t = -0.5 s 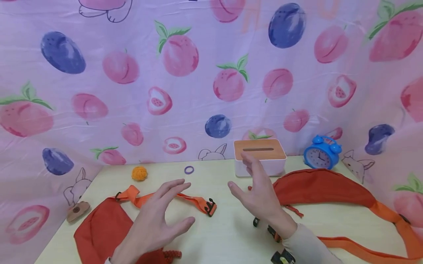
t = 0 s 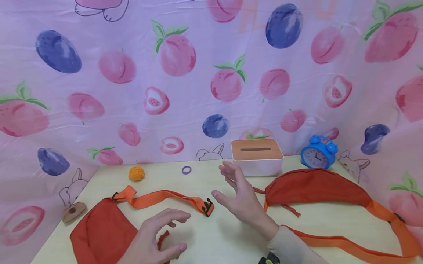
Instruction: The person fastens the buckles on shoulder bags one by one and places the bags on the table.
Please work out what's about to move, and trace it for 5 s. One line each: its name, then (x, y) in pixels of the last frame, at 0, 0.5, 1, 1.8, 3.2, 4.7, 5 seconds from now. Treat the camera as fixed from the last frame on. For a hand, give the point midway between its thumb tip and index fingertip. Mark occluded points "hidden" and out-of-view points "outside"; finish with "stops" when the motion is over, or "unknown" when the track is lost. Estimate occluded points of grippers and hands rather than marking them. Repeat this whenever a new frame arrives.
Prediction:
left hand: (191, 220) (195, 236) (197, 247) (196, 246) (195, 244) (194, 247) (193, 239)
right hand: (217, 173) (211, 182) (207, 191) (206, 201) (212, 191) (217, 186) (217, 187)

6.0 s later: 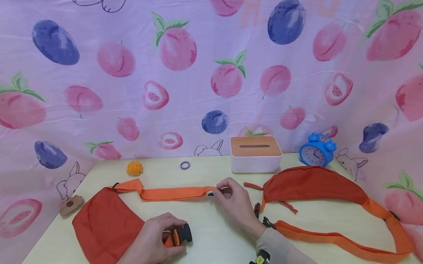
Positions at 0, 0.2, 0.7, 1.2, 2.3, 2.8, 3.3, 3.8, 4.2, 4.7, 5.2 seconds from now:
rust-red shoulder bag with orange strap: (106, 224) (106, 224) (106, 224) (107, 223) (112, 221) (113, 221) (114, 217) (114, 220) stops
right hand: (215, 185) (214, 183) (216, 185) (218, 176) (225, 181) (226, 174) (238, 164) (230, 166) (221, 174) (218, 175) (219, 187)

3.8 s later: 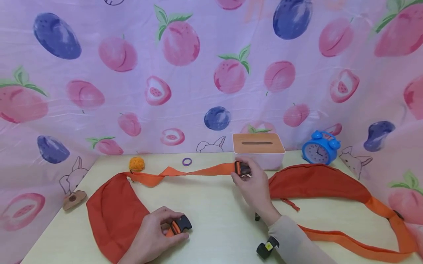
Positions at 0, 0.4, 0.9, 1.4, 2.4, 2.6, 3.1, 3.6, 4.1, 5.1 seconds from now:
left hand: (190, 219) (191, 219) (192, 222) (193, 224) (193, 224) (193, 224) (193, 224) (192, 223) (190, 221) (199, 231)
right hand: (232, 163) (223, 171) (220, 172) (220, 183) (220, 187) (217, 183) (218, 174) (235, 157) (260, 142) (223, 176)

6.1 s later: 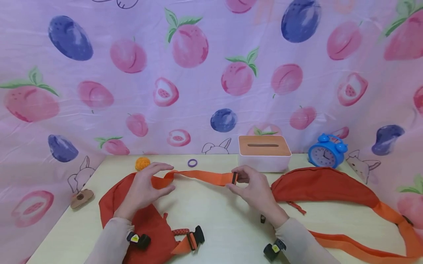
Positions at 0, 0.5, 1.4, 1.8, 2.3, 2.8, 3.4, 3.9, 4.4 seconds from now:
rust-red shoulder bag with orange strap: (140, 219) (141, 219) (139, 222) (139, 222) (139, 222) (139, 222) (125, 208) (125, 212) (126, 213)
left hand: (177, 174) (168, 180) (159, 180) (159, 179) (158, 179) (164, 171) (188, 196) (192, 228) (191, 233)
right hand: (228, 175) (235, 168) (244, 160) (249, 162) (248, 162) (242, 165) (237, 171) (234, 171) (231, 173)

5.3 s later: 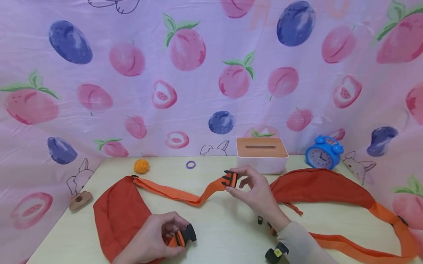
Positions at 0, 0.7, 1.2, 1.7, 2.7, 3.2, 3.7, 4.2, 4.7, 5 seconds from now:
rust-red shoulder bag with orange strap: (122, 216) (122, 216) (120, 211) (126, 207) stops
left hand: (189, 228) (191, 221) (192, 206) (198, 191) (203, 194) (203, 195) (203, 195) (203, 196) stops
right hand: (227, 175) (226, 176) (226, 176) (223, 179) (212, 191) (212, 192) (211, 193) (209, 194) stops

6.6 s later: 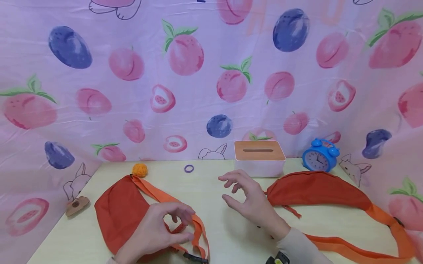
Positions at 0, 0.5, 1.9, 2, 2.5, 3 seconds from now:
left hand: (196, 216) (209, 202) (254, 193) (256, 197) (259, 209) (257, 215)
right hand: (221, 182) (246, 168) (274, 193) (273, 195) (267, 205) (265, 216)

